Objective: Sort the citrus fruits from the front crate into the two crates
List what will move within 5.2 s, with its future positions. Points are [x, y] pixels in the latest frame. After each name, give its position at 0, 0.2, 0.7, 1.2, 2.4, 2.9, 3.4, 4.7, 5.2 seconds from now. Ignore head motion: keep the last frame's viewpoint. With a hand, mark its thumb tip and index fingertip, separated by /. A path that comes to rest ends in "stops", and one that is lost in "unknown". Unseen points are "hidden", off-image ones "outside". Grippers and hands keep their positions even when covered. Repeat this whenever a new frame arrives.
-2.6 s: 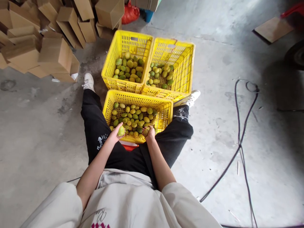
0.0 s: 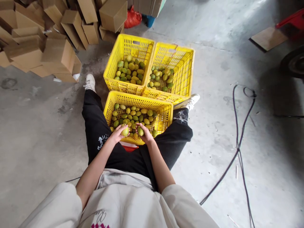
left hand: [128, 125]/[125, 126] [127, 126]/[126, 127] [126, 125]/[128, 127] [122, 125]/[129, 128] [126, 125]/[128, 127] [128, 124]/[128, 126] [132, 126]/[132, 126] [130, 130]/[129, 130] [126, 129]/[128, 130]
right hand: [138, 122]/[137, 124] [138, 124]/[139, 124] [137, 123]/[139, 126] [141, 123]/[142, 126] [142, 124]/[145, 127] [143, 123]/[145, 124] [136, 122]/[137, 123] [140, 122]/[138, 126] [140, 124]/[140, 127]

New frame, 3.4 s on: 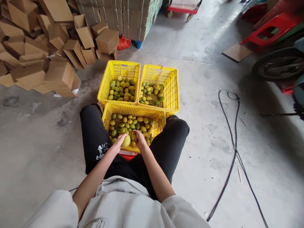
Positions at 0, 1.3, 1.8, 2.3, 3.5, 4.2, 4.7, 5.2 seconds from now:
left hand: [128, 133]/[128, 134] [127, 137]/[125, 138] [123, 137]/[125, 137] [122, 134]/[121, 137] [119, 133]/[123, 134] [123, 136]/[124, 136] [127, 137]/[126, 137] [124, 136]/[125, 137]
right hand: [132, 130]/[134, 130] [136, 130]/[135, 134] [136, 131]/[136, 134] [135, 130]/[135, 135] [136, 132]/[136, 134] [134, 132]/[135, 134] [133, 133]/[132, 135] [132, 134]/[131, 136]

